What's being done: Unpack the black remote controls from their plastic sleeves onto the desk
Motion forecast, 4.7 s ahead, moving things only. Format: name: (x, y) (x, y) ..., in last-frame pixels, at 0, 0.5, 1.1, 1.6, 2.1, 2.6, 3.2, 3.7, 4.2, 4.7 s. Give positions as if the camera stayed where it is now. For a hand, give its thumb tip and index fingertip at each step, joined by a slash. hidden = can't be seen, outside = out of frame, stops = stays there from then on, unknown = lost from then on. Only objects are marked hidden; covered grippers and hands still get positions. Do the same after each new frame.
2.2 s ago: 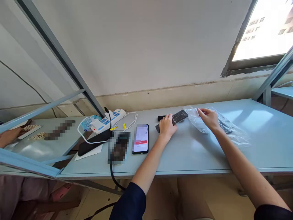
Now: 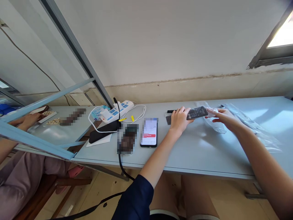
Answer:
black remote control: (189, 114) (188, 113) (202, 106) (225, 104) (205, 110) (189, 114) (188, 117) (187, 117) stops
clear plastic sleeve: (193, 114) (193, 113) (200, 107) (199, 110) (185, 96) (180, 93) (176, 90) (186, 94) (192, 102) (198, 109)
left hand: (192, 119)/(190, 111) (188, 119)/(188, 111) (187, 116)/(185, 109) (194, 117)/(186, 114) (174, 100)/(176, 108) (174, 101)/(174, 107) (166, 100)/(171, 105) (169, 101)/(175, 108) (177, 107)/(180, 111) (189, 112)/(190, 117)
right hand: (201, 108)/(204, 114) (201, 110)/(207, 116) (219, 101)/(223, 104) (234, 95)/(235, 101) unknown

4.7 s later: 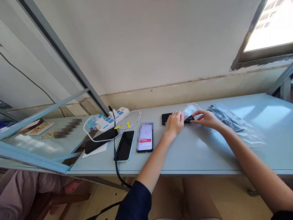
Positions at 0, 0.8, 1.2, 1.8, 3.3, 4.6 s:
clear plastic sleeve: (189, 111) (195, 114) (200, 106) (212, 116) (206, 120) (206, 120)
black remote control: hidden hidden hidden hidden (212, 112) (209, 104)
left hand: (182, 115)/(183, 119) (178, 118)/(184, 118) (170, 113)/(170, 106) (175, 117)/(177, 115) (192, 124)/(190, 123) (183, 122)/(177, 113)
right hand: (188, 122)/(192, 118) (191, 110)/(189, 107) (199, 103)/(199, 105) (207, 111)/(201, 110) (208, 107)/(210, 110) (201, 98)/(201, 98)

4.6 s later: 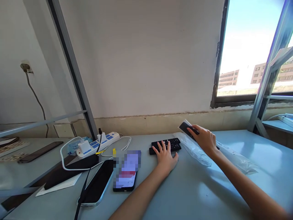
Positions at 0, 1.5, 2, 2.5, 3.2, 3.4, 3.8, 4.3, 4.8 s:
black remote control: (197, 134) hidden (186, 148) (184, 153) (168, 145) (167, 144) (166, 145) (166, 147) (171, 150)
clear plastic sleeve: (215, 146) hidden (194, 159) (193, 155) (175, 142) (173, 140) (172, 141) (173, 143) (177, 147)
left hand: (175, 153)/(168, 142) (170, 152)/(163, 141) (171, 151)/(165, 135) (176, 149)/(183, 139) (165, 148)/(166, 141) (163, 148)/(166, 138) (163, 148)/(166, 139) (164, 149)/(167, 141) (172, 151)/(174, 144)

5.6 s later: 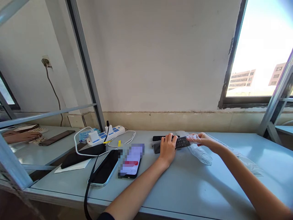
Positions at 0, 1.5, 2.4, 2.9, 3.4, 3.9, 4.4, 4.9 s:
black remote control: (173, 145) hidden (170, 146) (168, 150) stops
clear plastic sleeve: (180, 142) (171, 126) (214, 173) (222, 181) (221, 179) (220, 178) (219, 177) (218, 177)
left hand: (172, 146)/(176, 139) (162, 139)/(167, 136) (193, 167)/(186, 165) (197, 173)/(188, 168) (197, 172)/(187, 167) stops

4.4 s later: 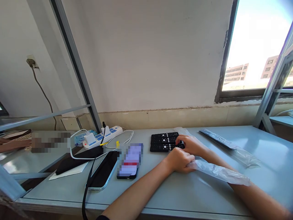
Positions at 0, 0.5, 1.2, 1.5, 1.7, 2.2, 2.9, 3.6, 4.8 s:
clear plastic sleeve: (218, 171) (217, 170) (206, 158) (201, 155) (193, 140) (195, 140) (193, 141) (192, 144) (192, 144)
left hand: (196, 166)/(186, 164) (196, 166)/(187, 163) (181, 146)/(187, 141) (179, 143)/(185, 138) (178, 143)/(184, 137) (185, 150)/(187, 150) (188, 154)/(193, 149) (191, 158)/(190, 157) (190, 154)/(194, 151)

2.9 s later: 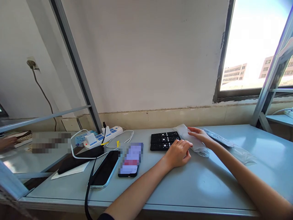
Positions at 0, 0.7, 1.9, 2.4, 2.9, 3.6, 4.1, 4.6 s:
black remote in plastic sleeve: (219, 139) (219, 139) (219, 139) (214, 139) (212, 138) stops
left hand: (187, 152)/(192, 148) (190, 156)/(189, 156) (189, 153)/(193, 149) (189, 153)/(192, 150) (189, 153)/(192, 151) (189, 154)/(190, 153) stops
right hand: (186, 133)/(184, 129) (187, 134)/(188, 132) (198, 133)/(200, 129) (202, 136)/(205, 135) (202, 136)/(204, 135) stops

